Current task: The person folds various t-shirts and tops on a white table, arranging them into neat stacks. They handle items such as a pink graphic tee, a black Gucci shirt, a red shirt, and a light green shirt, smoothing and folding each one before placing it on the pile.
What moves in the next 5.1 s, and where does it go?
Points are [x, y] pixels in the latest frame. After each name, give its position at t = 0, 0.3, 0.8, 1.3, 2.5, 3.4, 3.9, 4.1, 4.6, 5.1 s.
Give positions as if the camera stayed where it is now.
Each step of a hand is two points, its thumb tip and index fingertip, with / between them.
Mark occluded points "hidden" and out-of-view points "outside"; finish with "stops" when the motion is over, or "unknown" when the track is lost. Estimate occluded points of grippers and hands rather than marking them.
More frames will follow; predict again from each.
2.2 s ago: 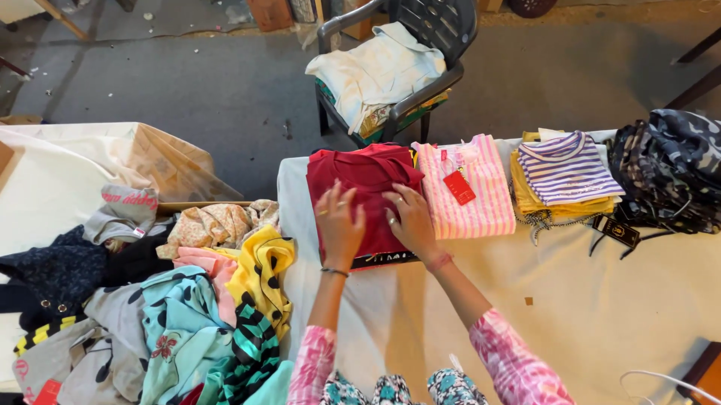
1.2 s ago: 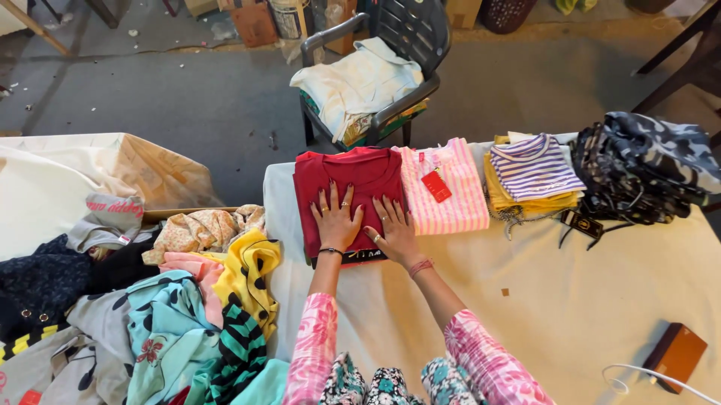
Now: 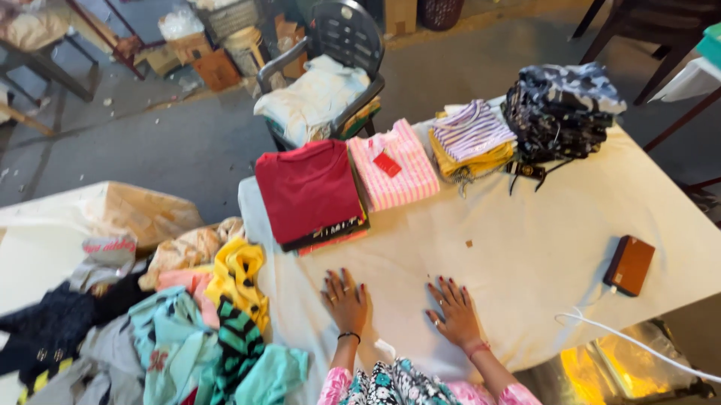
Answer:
mint green t-shirt with red lettering: [273, 377] [273, 377] [257, 390] [306, 349] [318, 402] [391, 297] [386, 291] [388, 295] [394, 311] [393, 304]
left hand: [360, 284]/[340, 268] [370, 318]/[352, 298] [307, 372]/[285, 364] [412, 340]/[408, 331] outside [383, 280]/[361, 261] [339, 375]/[315, 372] [315, 375]/[317, 379] [310, 400]/outside [359, 339]/[338, 320]
right hand: [428, 314]/[428, 286] [428, 310]/[430, 282] [433, 319]/[434, 295] [408, 352]/[404, 325] [466, 387]/[460, 377] [512, 314]/[507, 314] [496, 306]/[507, 305] [525, 305]/[530, 315] [535, 330]/[543, 336] [460, 327]/[460, 303]

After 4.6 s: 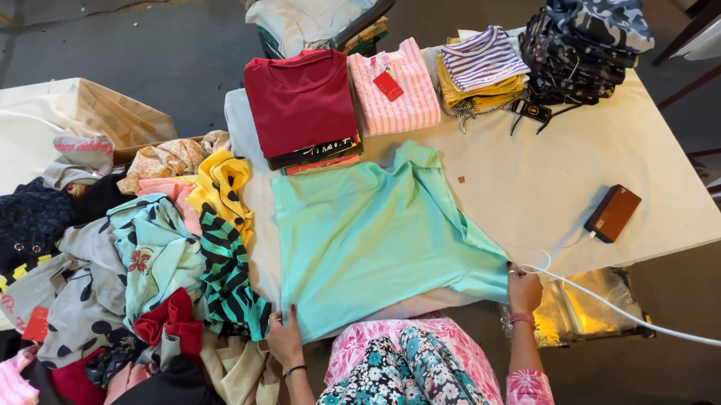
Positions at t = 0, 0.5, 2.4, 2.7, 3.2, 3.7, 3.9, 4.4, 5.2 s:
mint green t-shirt with red lettering: [377, 242] [377, 234] [377, 240] [379, 234] [377, 229] [377, 229] [364, 212] [362, 215] [358, 231]
left hand: [291, 307]/[282, 315] [343, 256]/[324, 237] [388, 366]/[388, 359] [344, 257]/[340, 249] [297, 193]/[273, 199] [296, 178]/[290, 179] [279, 169]/[268, 171] [318, 185]/[300, 187] [459, 273]/[452, 265]
right hand: [510, 265]/[516, 271] [441, 254]/[444, 233] [480, 233]/[499, 217] [479, 231]/[496, 215] [439, 179]/[461, 160] [439, 168]/[445, 173] [463, 138]/[468, 135] [459, 155]/[476, 147] [444, 237]/[453, 232]

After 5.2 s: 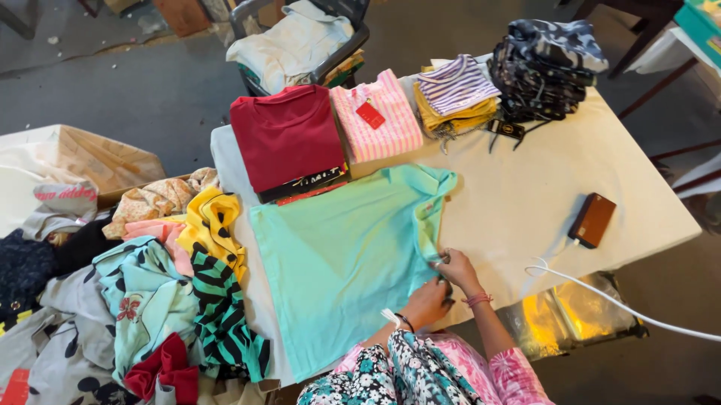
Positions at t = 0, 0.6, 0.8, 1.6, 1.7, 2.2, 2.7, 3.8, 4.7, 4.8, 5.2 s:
mint green t-shirt with red lettering: [347, 264] [371, 262] [366, 258] [374, 254] [372, 255] [377, 252] [380, 253] [371, 249] [384, 259] [385, 260] [385, 252]
left hand: [450, 299]/[443, 291] [350, 337]/[336, 316] [347, 341]/[331, 320] [351, 333]/[342, 323] [365, 308]/[350, 290] [323, 312]/[305, 297] [325, 302]/[307, 291] [267, 223]/[250, 207] [279, 262]/[276, 253] [278, 266]/[274, 255] [316, 244]/[303, 237]
right hand: [433, 263]/[441, 257] [499, 284]/[506, 285] [489, 289]/[508, 295] [490, 276]/[502, 264] [448, 271]/[459, 250] [472, 255]/[481, 231] [430, 219]/[428, 193] [434, 183]/[429, 181] [469, 200]/[471, 197] [470, 200]/[472, 199] [447, 196]/[454, 182]

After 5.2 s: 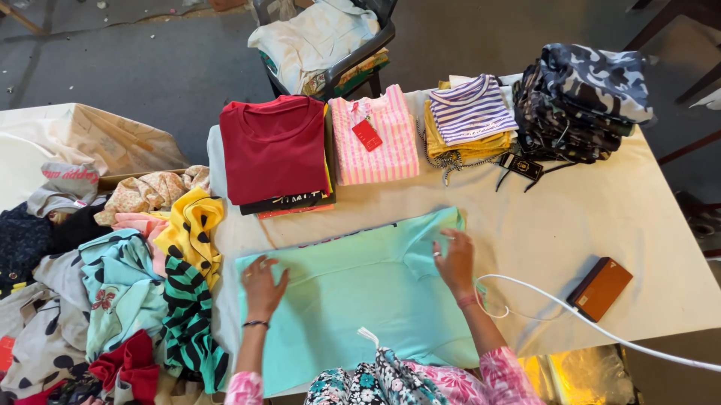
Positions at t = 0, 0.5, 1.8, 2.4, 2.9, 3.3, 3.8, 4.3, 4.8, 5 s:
left hand: [287, 271]/[275, 261] [290, 263]/[263, 251] [294, 255]/[262, 245] [267, 303]/[233, 296] [272, 366]/[248, 358] [262, 384]/[235, 389] [238, 360]/[244, 369] [233, 362]/[243, 364] [245, 377]/[252, 381] [243, 382]/[252, 385]
right hand: [435, 244]/[445, 230] [452, 224]/[467, 210] [422, 230]/[438, 204] [454, 242]/[469, 217] [475, 315]/[487, 295] [479, 357]/[496, 346] [484, 311]/[471, 308] [491, 347]/[477, 343] [485, 352]/[489, 336] [494, 346]/[477, 330]

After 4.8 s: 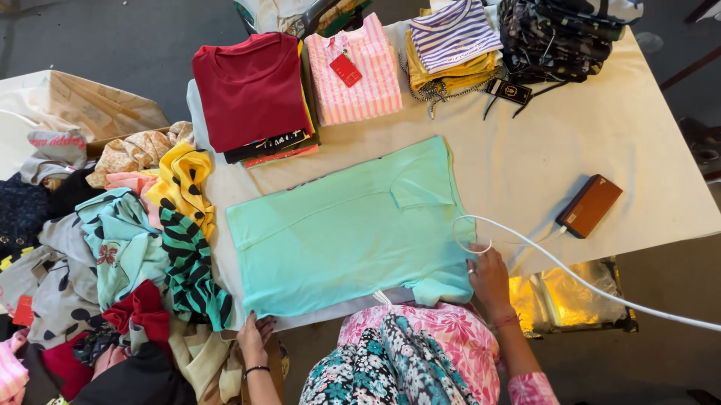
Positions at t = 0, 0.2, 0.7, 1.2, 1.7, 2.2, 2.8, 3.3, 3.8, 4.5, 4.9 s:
mint green t-shirt with red lettering: [349, 234] [352, 235] [353, 238] [351, 235] [348, 218] [345, 215] [345, 215] [350, 221] stops
left hand: [253, 311]/[261, 314] [252, 315]/[260, 317] [256, 319]/[263, 317] [251, 303]/[258, 309] [239, 260]/[248, 255] [258, 265]/[238, 263] [259, 274]/[245, 277] [254, 285]/[245, 285] [265, 292]/[255, 291] [249, 263]/[244, 274] [246, 261]/[240, 264]
right hand: [471, 262]/[474, 247] [480, 257]/[463, 243] [472, 264]/[465, 248] [459, 284]/[450, 272] [452, 208]/[459, 213] [433, 197]/[434, 189] [446, 222]/[455, 217] [470, 227]/[474, 226] [472, 226]/[478, 224] [435, 228]/[444, 208] [418, 235]/[421, 206]

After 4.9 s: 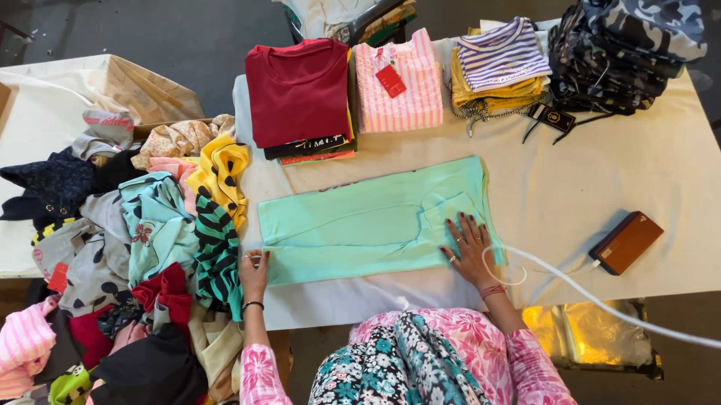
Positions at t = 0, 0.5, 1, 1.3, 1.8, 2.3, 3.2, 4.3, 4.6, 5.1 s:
mint green t-shirt with red lettering: [374, 225] [374, 224] [372, 225] [375, 223] [376, 225] [388, 222] [422, 218] [429, 212] [430, 213] [436, 212]
left hand: [266, 252]/[260, 254] [268, 252]/[265, 250] [302, 246]/[282, 233] [317, 246]/[293, 230] [271, 234]/[251, 244] [299, 222]/[288, 218] [466, 237]/[456, 214] [388, 265]/[392, 258] [390, 271]/[387, 258] [411, 209]/[401, 181]
right hand: [443, 248]/[449, 219] [442, 247]/[449, 219] [437, 245]/[447, 215] [426, 238]/[430, 210] [430, 238]/[432, 213] [431, 238]/[432, 213] [454, 204]/[461, 196] [483, 240]/[494, 222] [492, 242]/[503, 224] [417, 200]/[420, 173]

